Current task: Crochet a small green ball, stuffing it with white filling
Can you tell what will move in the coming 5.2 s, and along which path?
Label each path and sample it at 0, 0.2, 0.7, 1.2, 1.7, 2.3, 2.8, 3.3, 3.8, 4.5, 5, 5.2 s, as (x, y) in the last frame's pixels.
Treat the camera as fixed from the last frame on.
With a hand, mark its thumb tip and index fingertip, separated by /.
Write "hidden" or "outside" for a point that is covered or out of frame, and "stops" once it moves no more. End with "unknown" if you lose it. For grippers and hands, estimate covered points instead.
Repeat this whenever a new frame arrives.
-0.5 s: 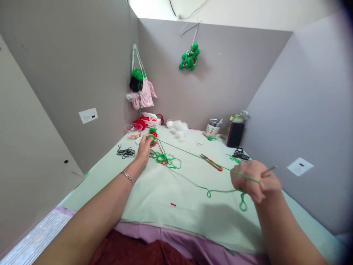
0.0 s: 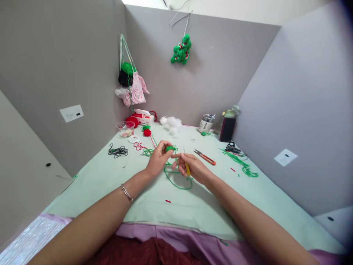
small green crocheted ball: (169, 149) (165, 145) (165, 146) (166, 148) (175, 156) stops
yellow-handled crochet hook: (188, 169) (193, 159) (192, 176) (200, 163) (203, 145) (204, 146) (205, 147) (205, 148) (205, 147) (203, 149) stops
left hand: (174, 149)/(172, 147) (169, 144)/(168, 144) (168, 143)/(169, 144) (170, 145)/(171, 148) (180, 155)/(181, 156) stops
right hand: (180, 151)/(172, 158) (180, 157)/(176, 164) (181, 183)/(181, 193) (192, 149)/(186, 159) (198, 143)/(197, 146) (200, 143)/(198, 146) (201, 146)/(199, 148) (202, 148)/(200, 148) (200, 145)/(197, 147) (198, 147)/(194, 148) stops

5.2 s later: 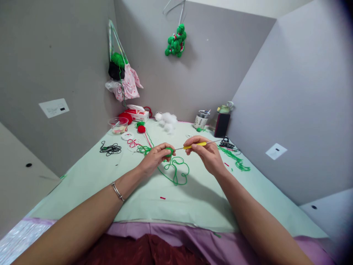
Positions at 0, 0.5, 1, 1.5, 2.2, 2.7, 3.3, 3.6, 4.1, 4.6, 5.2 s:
small green crocheted ball: (169, 152) (176, 157) (186, 172) (181, 173) (177, 170) (177, 171) (178, 174) (179, 178) (178, 179) (179, 180) (178, 183)
yellow-handled crochet hook: (196, 145) (212, 148) (211, 176) (204, 176) (201, 176) (205, 177) (209, 187) (209, 175) (218, 185) (221, 179) (222, 181)
loose green working yarn: (173, 169) (150, 152) (151, 153) (147, 149) (149, 150) (150, 151) stops
left hand: (174, 151)/(174, 151) (179, 154)/(180, 153) (186, 161)/(192, 167) (163, 147)/(157, 174) (180, 175)/(180, 154) (179, 178)/(176, 152) (184, 181)/(176, 153) (185, 184)/(179, 159) (184, 185)/(178, 156) (184, 187)/(184, 160) (183, 190)/(184, 165)
right hand: (190, 144)/(187, 145) (192, 148)/(184, 151) (189, 165)/(181, 161) (186, 166)/(180, 164) (183, 163)/(180, 160) (186, 166)/(182, 164) (191, 173)/(187, 168) (199, 169)/(194, 168) (202, 176)/(196, 175) (208, 175)/(199, 175) (208, 180)/(199, 180)

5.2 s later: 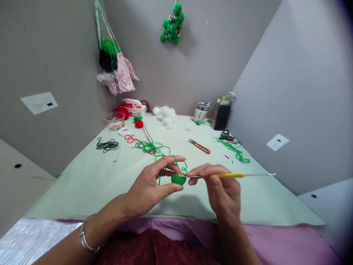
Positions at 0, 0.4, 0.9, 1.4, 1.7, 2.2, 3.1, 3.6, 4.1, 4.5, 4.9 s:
small green crocheted ball: (178, 180) (178, 176) (177, 178) (176, 175) (177, 173) (181, 179) (184, 186) (179, 184) stops
yellow-handled crochet hook: (225, 176) (226, 191) (224, 178) (219, 202) (221, 208) (211, 217) (218, 181) (220, 176) (217, 178) (212, 189) (215, 176)
left hand: (184, 186)/(184, 160) (186, 181)/(182, 156) (182, 184)/(183, 159) (180, 180)/(182, 160) (184, 179)/(181, 154) (190, 182)/(187, 160) (185, 184)/(188, 160) (180, 178)/(183, 154) (185, 191)/(184, 155) (188, 195)/(182, 148) (187, 191)/(184, 148)
right hand: (210, 175)/(201, 175) (206, 179)/(197, 177) (207, 176)/(197, 177) (192, 186)/(183, 184) (194, 189)/(186, 183) (191, 189)/(185, 185) (202, 178)/(192, 178) (211, 173)/(201, 175) (205, 175)/(196, 176) (191, 183)/(185, 180) (206, 174)/(198, 177)

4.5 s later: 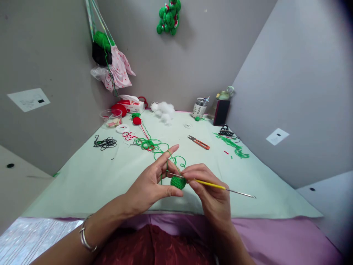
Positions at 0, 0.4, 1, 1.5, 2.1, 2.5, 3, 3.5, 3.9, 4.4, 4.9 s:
small green crocheted ball: (178, 183) (177, 180) (174, 180) (183, 178) (176, 185) (177, 185) (182, 187) (178, 184) (177, 184) (178, 175) (176, 180)
yellow-handled crochet hook: (210, 185) (214, 172) (219, 180) (201, 216) (220, 175) (219, 175) (217, 182) (218, 173) (222, 180) (198, 212) (224, 184)
left hand: (186, 192)/(180, 144) (185, 188)/(181, 143) (182, 186)/(182, 148) (183, 172)/(179, 151) (181, 188)/(182, 153) (178, 179)/(182, 156) (185, 189)/(185, 155) (186, 193)/(183, 154) (184, 193)/(183, 156) (184, 176)/(179, 152) (183, 184)/(181, 154)
right hand: (189, 180)/(183, 177) (204, 170)/(196, 173) (197, 180)/(186, 181) (190, 187)/(184, 184) (209, 172)/(201, 174) (208, 173)/(197, 175) (199, 177)/(189, 177) (208, 172)/(198, 177) (204, 181)/(192, 184) (186, 186)/(176, 180) (204, 179)/(195, 178)

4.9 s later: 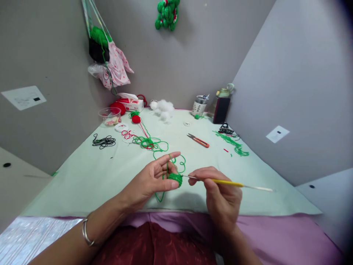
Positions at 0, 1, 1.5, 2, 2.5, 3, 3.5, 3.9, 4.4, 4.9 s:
yellow-handled crochet hook: (224, 183) (219, 170) (217, 174) (218, 175) (196, 210) (222, 188) (216, 173) (218, 178) (219, 175) (194, 214)
left hand: (183, 183)/(181, 153) (178, 172)/(190, 163) (187, 193)/(186, 157) (183, 190)/(186, 159) (183, 179)/(180, 155) (186, 186)/(181, 153) (178, 181)/(192, 166) (186, 195)/(187, 159) (181, 192)/(184, 183) (183, 178)/(182, 160)
right hand: (204, 178)/(195, 176) (212, 168)/(203, 174) (203, 173)/(193, 176) (201, 176)/(191, 180) (186, 185)/(175, 180) (200, 180)/(192, 177) (208, 172)/(199, 174) (199, 176)/(190, 177) (202, 176)/(191, 182) (185, 187)/(173, 180)

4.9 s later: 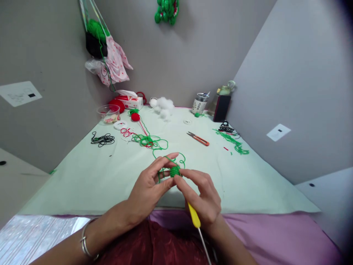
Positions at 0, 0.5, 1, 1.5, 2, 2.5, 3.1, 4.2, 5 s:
small green crocheted ball: (175, 172) (178, 180) (172, 185) (176, 185) (179, 183) (176, 180) (174, 179) (179, 175) (183, 177)
yellow-handled crochet hook: (193, 213) (223, 202) (220, 176) (218, 175) (218, 178) (216, 169) (218, 179) (199, 222) (210, 223)
left hand: (182, 176)/(181, 158) (184, 181)/(182, 153) (176, 181)/(186, 161) (178, 177)/(190, 163) (185, 190)/(189, 161) (185, 191)/(187, 160) (181, 186)/(187, 160) (179, 170)/(180, 155) (187, 176)/(188, 158)
right hand: (184, 185)/(172, 178) (197, 186)/(190, 182) (205, 176)/(195, 178) (203, 174)/(195, 177) (200, 175)/(191, 177) (204, 169)/(195, 174) (197, 178)/(187, 182) (189, 192)/(178, 185) (190, 189)/(183, 187)

